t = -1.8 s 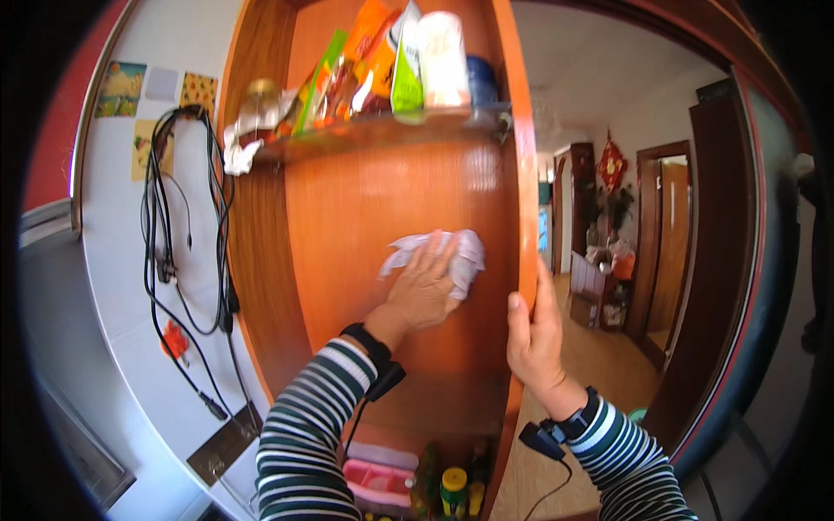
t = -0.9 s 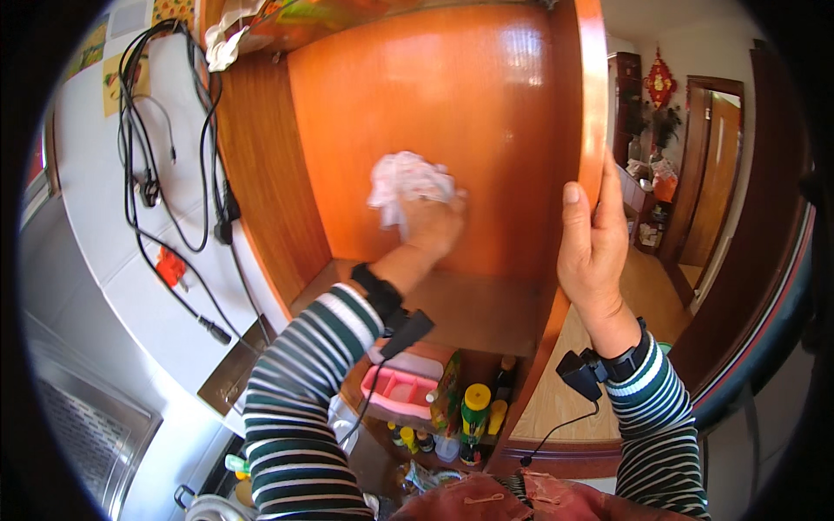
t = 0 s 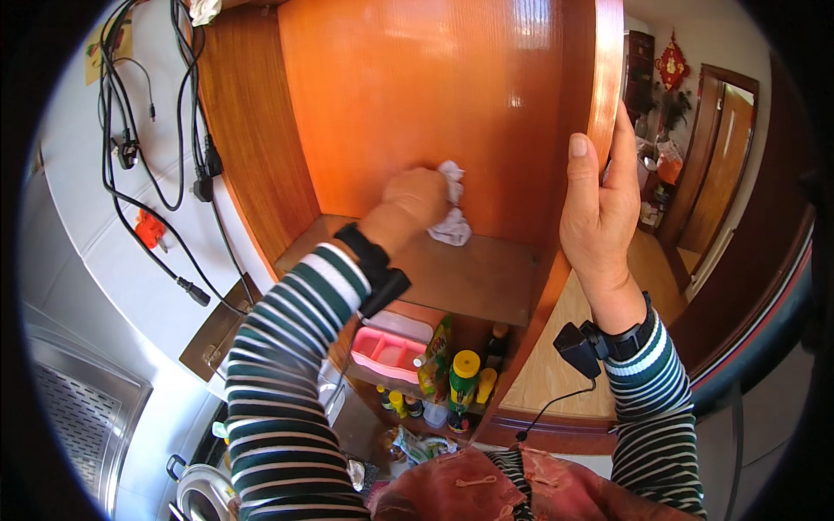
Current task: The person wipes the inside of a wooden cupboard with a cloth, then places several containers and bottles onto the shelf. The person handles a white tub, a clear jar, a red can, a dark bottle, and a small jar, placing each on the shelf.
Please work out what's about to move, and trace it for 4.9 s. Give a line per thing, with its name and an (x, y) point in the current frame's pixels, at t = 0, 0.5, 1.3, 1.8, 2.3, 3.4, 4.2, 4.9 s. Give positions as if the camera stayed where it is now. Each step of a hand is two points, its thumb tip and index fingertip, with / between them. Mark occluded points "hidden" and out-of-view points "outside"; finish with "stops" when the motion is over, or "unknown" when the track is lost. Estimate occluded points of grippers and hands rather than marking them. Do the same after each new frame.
white and pink cloth: (451, 203) (350, 182) (455, 233) (345, 195) (480, 210) (428, 151) (442, 95) (386, 79)
left hand: (445, 206)/(435, 200) (357, 197)/(352, 178) (431, 234)/(439, 223) (336, 198)/(329, 199) (463, 206)/(461, 202) (440, 164)/(424, 129) (417, 105)/(421, 62) (370, 98)/(360, 53)

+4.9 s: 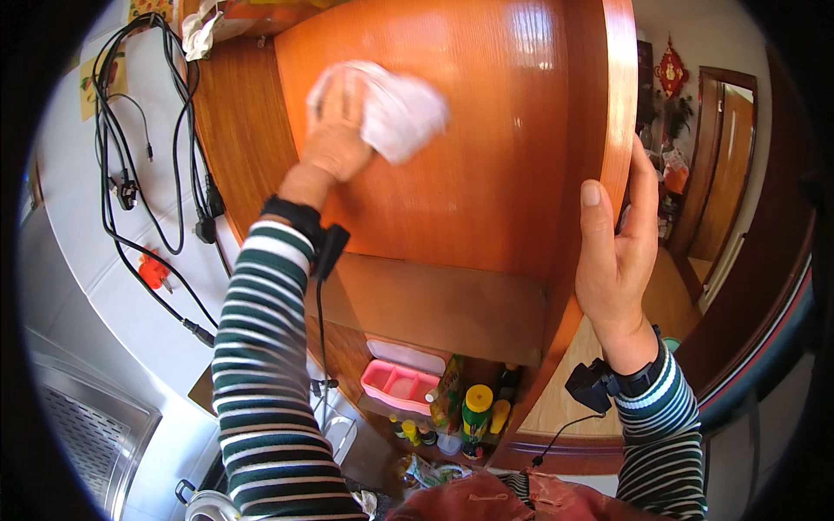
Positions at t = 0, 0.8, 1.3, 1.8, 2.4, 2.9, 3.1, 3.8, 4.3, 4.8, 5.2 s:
white and pink cloth: (388, 111) (460, 274) (520, 316) (523, 332) (527, 311) (374, 286) (328, 277) (491, 335) (513, 306) (497, 282) (389, 269)
left hand: (373, 132)/(360, 85) (466, 299)/(469, 296) (512, 350)/(515, 337) (488, 348)/(505, 335) (527, 361)/(529, 315) (360, 317)/(362, 299) (326, 297)/(326, 286) (461, 364)/(499, 314) (517, 332)/(525, 311) (492, 303)/(511, 289) (392, 282)/(410, 268)
right hand: (585, 187)/(620, 130) (587, 177)/(618, 113) (594, 171)/(611, 113) (596, 170)/(612, 116) (606, 164)/(620, 125) (602, 169)/(616, 126) (604, 170)/(618, 131) (597, 173)/(617, 116) (593, 176)/(619, 116) (602, 178)/(618, 132) (609, 175)/(626, 135)

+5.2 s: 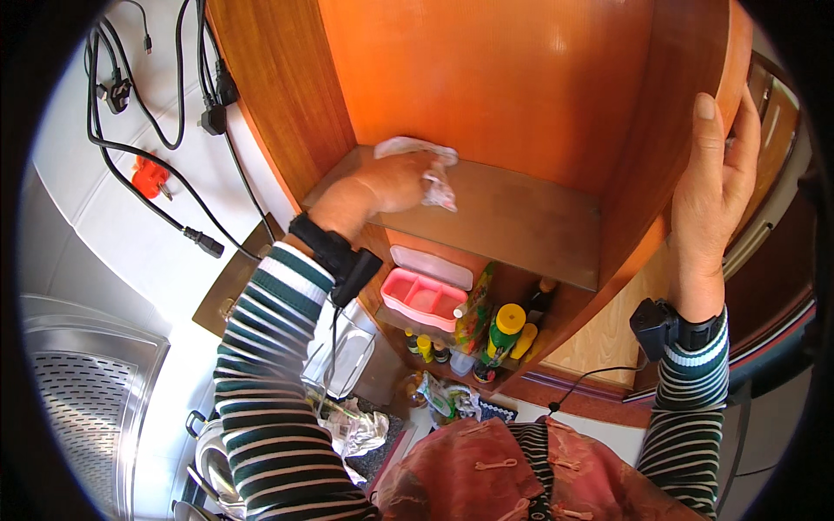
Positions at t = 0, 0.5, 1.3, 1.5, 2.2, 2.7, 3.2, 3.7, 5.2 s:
white and pink cloth: (427, 167) (377, 156) (353, 192) (365, 181) (383, 162) (558, 232) (549, 237) (378, 260) (509, 288)
left hand: (430, 181)/(450, 167) (381, 157)/(389, 152) (356, 212)/(362, 197) (370, 192)/(374, 190) (396, 171)/(396, 166) (539, 274)/(571, 240) (548, 278)/(556, 245) (355, 254)/(359, 252) (440, 270)/(491, 278)
right hand: (705, 102)/(717, 73) (706, 102)/(714, 68) (698, 94)/(709, 65) (701, 101)/(713, 67) (708, 102)/(714, 61) (709, 98)/(718, 58) (713, 92)/(712, 65) (707, 85)/(713, 66) (707, 81)/(712, 57)

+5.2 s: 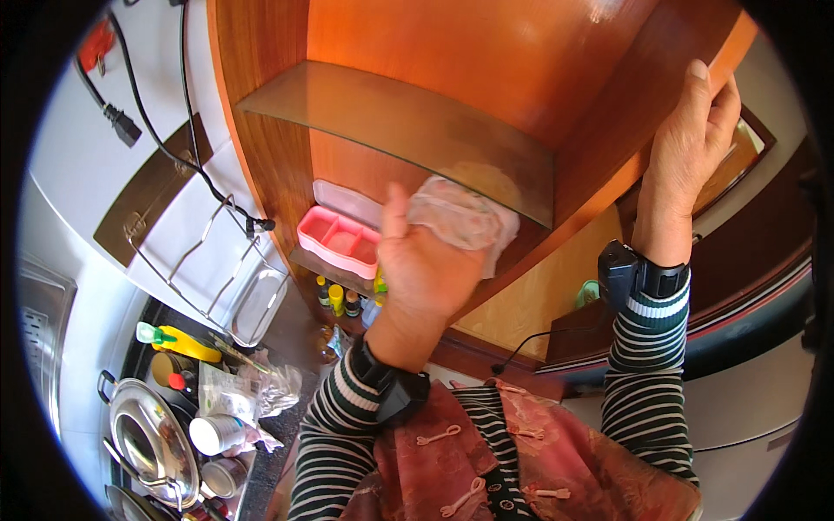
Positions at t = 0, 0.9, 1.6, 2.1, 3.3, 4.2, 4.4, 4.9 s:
white and pink cloth: (464, 211) (410, 194) (512, 174) (486, 229) (517, 186) (529, 175) (527, 180) (518, 182)
left hand: (385, 184)/(445, 196) (358, 183)/(394, 158) (473, 152)/(509, 146) (431, 191)/(483, 180) (511, 207)/(534, 178) (559, 162)/(552, 136) (530, 172)/(534, 149) (528, 181)/(539, 149)

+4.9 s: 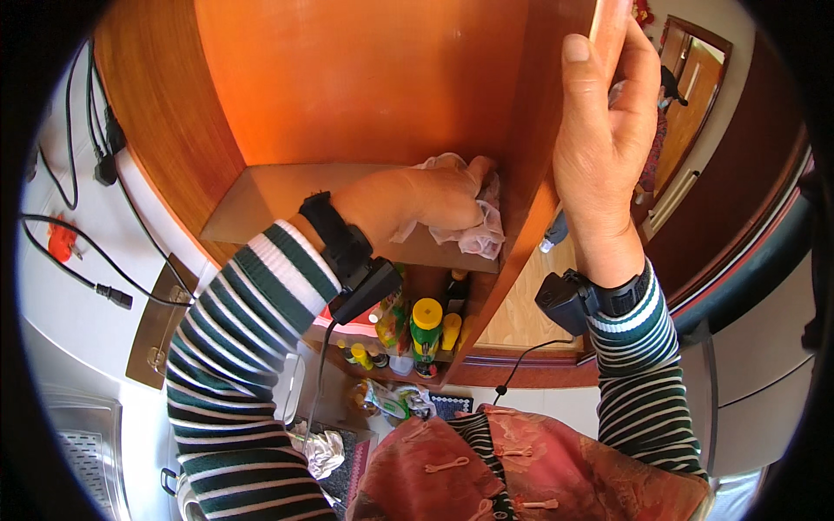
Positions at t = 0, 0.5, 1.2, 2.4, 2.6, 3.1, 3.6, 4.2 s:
white and pink cloth: (469, 219) (466, 212) (490, 169) (245, 184) (245, 185) (365, 194) (248, 176) (213, 223)
left hand: (476, 217)/(482, 175) (487, 204)/(487, 159) (503, 152)/(508, 111) (264, 192)/(255, 186) (261, 189)/(260, 187) (371, 217)/(385, 182) (254, 185)/(253, 183) (231, 242)/(227, 237)

